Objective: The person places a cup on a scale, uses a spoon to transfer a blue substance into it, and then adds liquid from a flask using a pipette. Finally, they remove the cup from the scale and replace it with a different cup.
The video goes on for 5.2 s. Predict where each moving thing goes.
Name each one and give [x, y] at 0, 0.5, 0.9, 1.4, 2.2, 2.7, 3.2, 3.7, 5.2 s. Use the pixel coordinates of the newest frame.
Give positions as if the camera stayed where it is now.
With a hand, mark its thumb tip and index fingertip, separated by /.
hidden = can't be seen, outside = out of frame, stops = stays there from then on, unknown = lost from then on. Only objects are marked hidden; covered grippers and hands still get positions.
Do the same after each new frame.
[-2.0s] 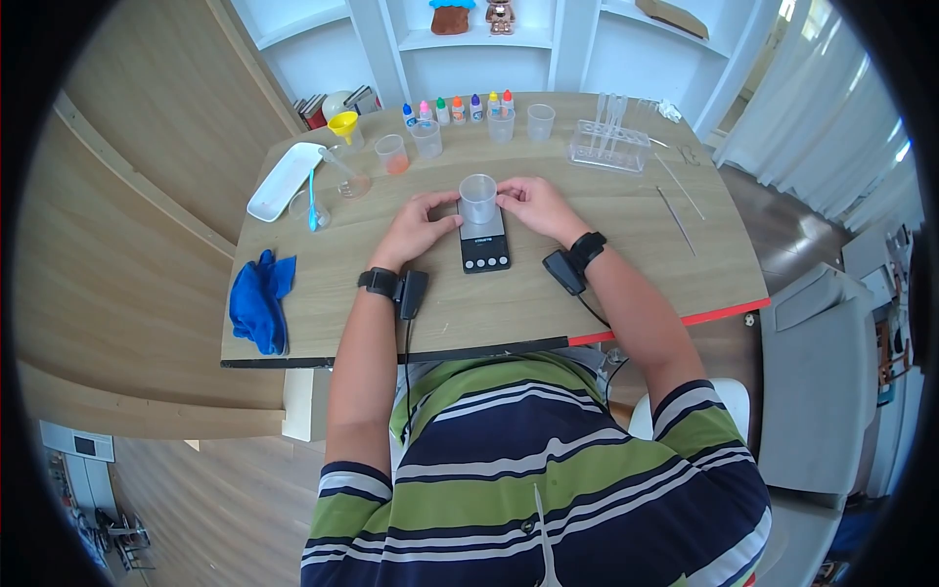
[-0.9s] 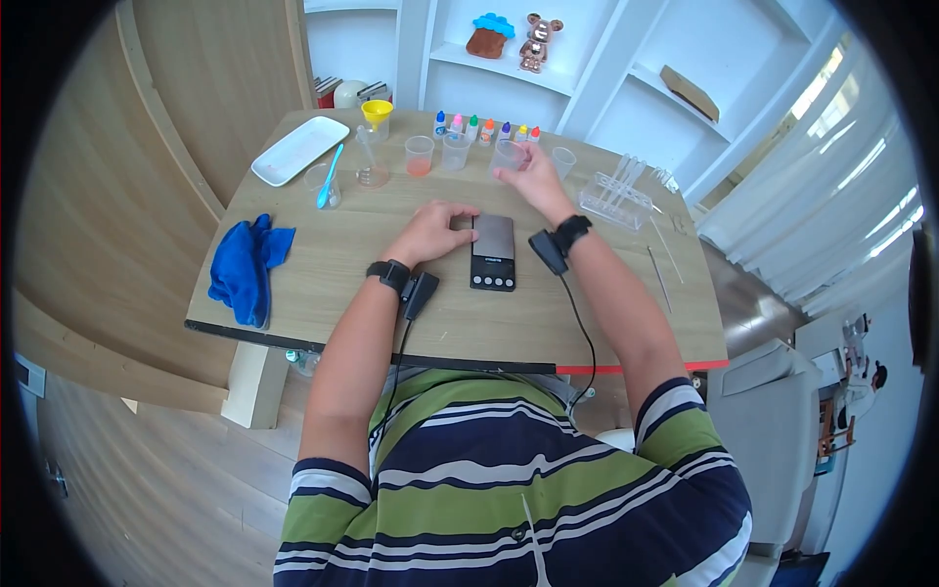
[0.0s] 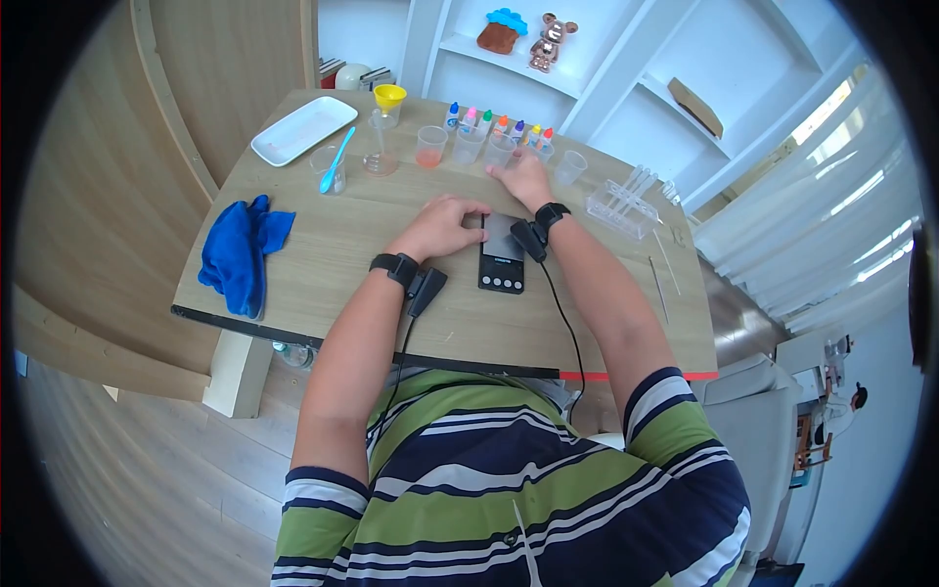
clear plastic cup: [536, 156] [536, 156] [536, 156] [536, 156] [536, 156] [536, 156] [536, 155] [532, 211] [515, 218]
right hand: [487, 168]/[515, 153] [488, 171]/[508, 162] [502, 171]/[527, 157] [460, 145]/[483, 102] [457, 157]/[467, 108] [528, 146]/[547, 117] [530, 159]/[543, 123] [531, 226]/[533, 162] [547, 225]/[545, 234]

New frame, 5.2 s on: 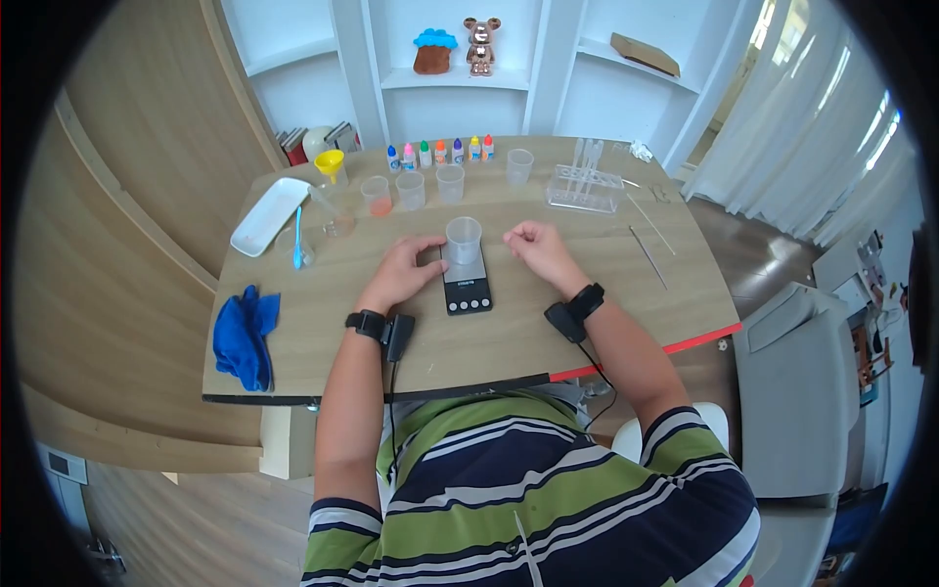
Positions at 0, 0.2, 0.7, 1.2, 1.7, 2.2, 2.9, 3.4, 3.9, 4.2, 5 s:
right hand: [504, 233]/[506, 242] [499, 246]/[502, 250] [488, 273]/[495, 273] [485, 302]/[494, 295] [484, 301]/[492, 295] [484, 303]/[491, 295] [482, 301]/[490, 293] [482, 303]/[491, 294] [481, 302]/[490, 293] [482, 303]/[489, 292] [479, 281]/[486, 284]

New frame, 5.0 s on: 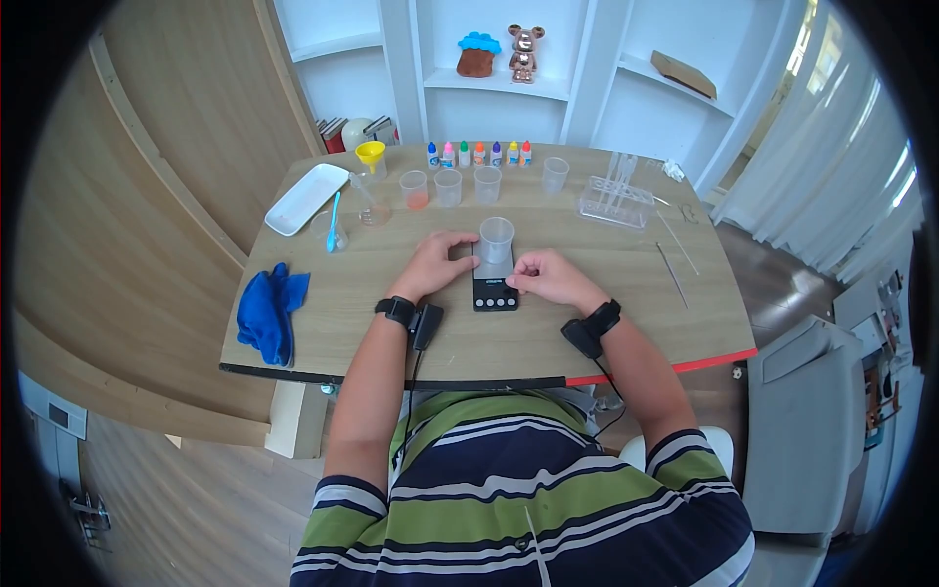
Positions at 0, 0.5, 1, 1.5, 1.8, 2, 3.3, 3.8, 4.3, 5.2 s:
clear plastic cup: [496, 241] [496, 241] [496, 241] [496, 240] [496, 240] [521, 206] [520, 184] stops
right hand: [507, 281]/[513, 284] [506, 281]/[514, 284] [505, 281]/[514, 284] [485, 264]/[513, 223] [481, 256]/[507, 227] [501, 221]/[525, 203] [513, 199]/[533, 184] [503, 198]/[518, 198] [539, 187]/[572, 177] [542, 195]/[559, 195]

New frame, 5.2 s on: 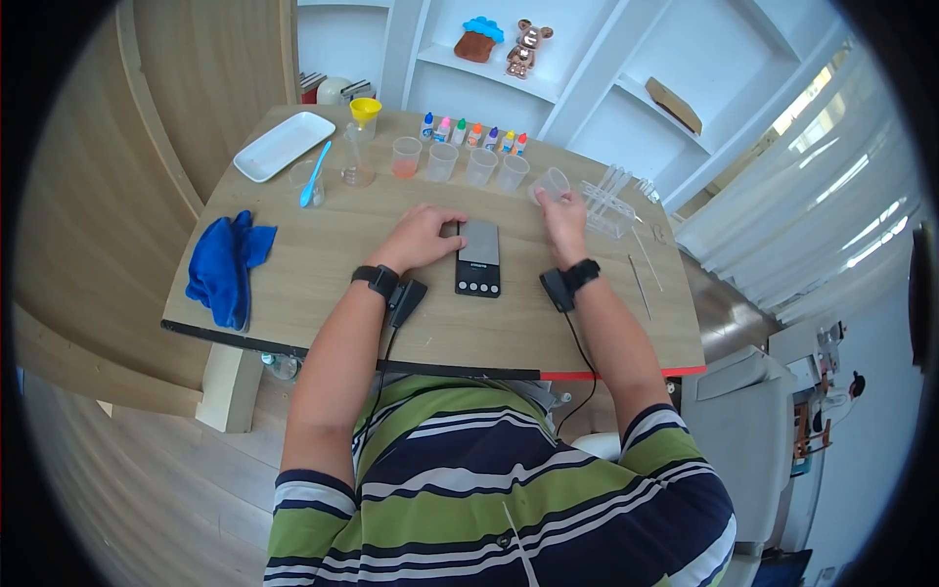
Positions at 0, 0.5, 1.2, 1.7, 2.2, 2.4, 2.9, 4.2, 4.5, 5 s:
clear plastic cup: [549, 186] [487, 225] stops
right hand: [535, 189]/[548, 192] [478, 240]/[499, 222] [513, 234]/[513, 230] [515, 237]/[516, 239] stops

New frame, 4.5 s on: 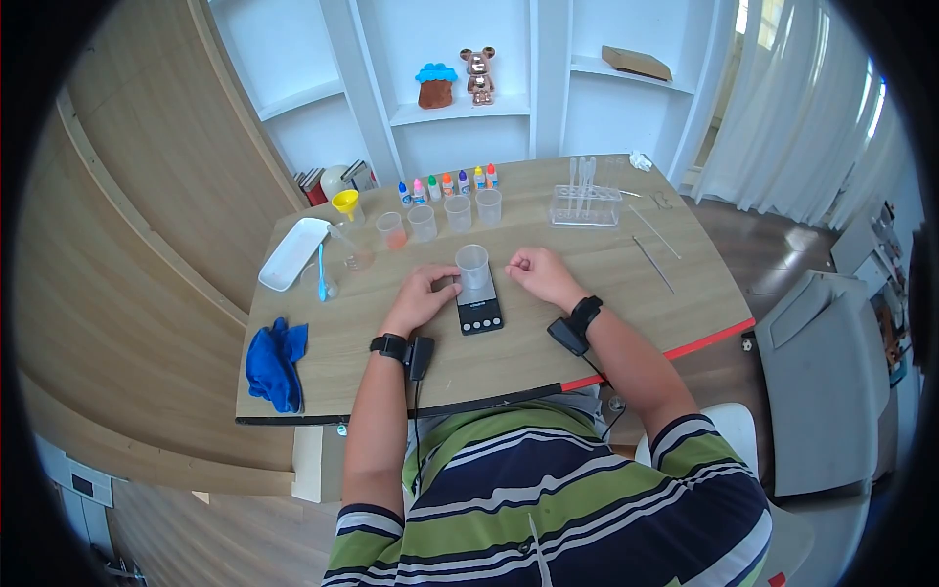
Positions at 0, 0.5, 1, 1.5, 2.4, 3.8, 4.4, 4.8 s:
right hand: [507, 270]/[513, 270] [507, 271]/[513, 270] [507, 271]/[513, 270] [504, 281]/[511, 280] [495, 320]/[504, 314] [496, 317]/[509, 306] stops

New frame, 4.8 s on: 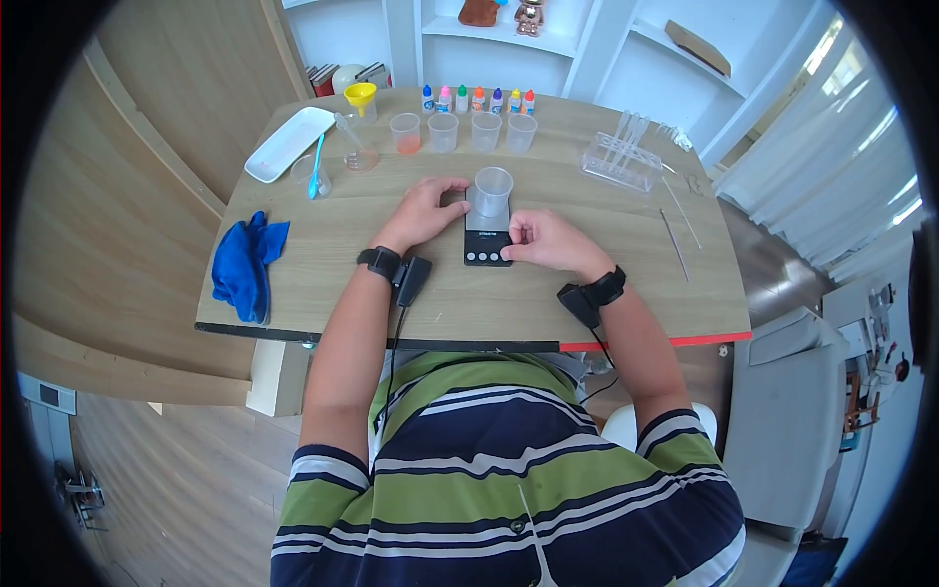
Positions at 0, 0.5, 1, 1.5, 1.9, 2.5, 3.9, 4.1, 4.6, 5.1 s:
right hand: [503, 256]/[521, 246] [502, 256]/[519, 246] [503, 257]/[518, 247] [502, 257]/[517, 247] [501, 256]/[516, 247] [502, 257]/[516, 248] [495, 255]/[517, 249] [495, 254]/[516, 251] [484, 258]/[514, 253] [483, 258]/[514, 253]

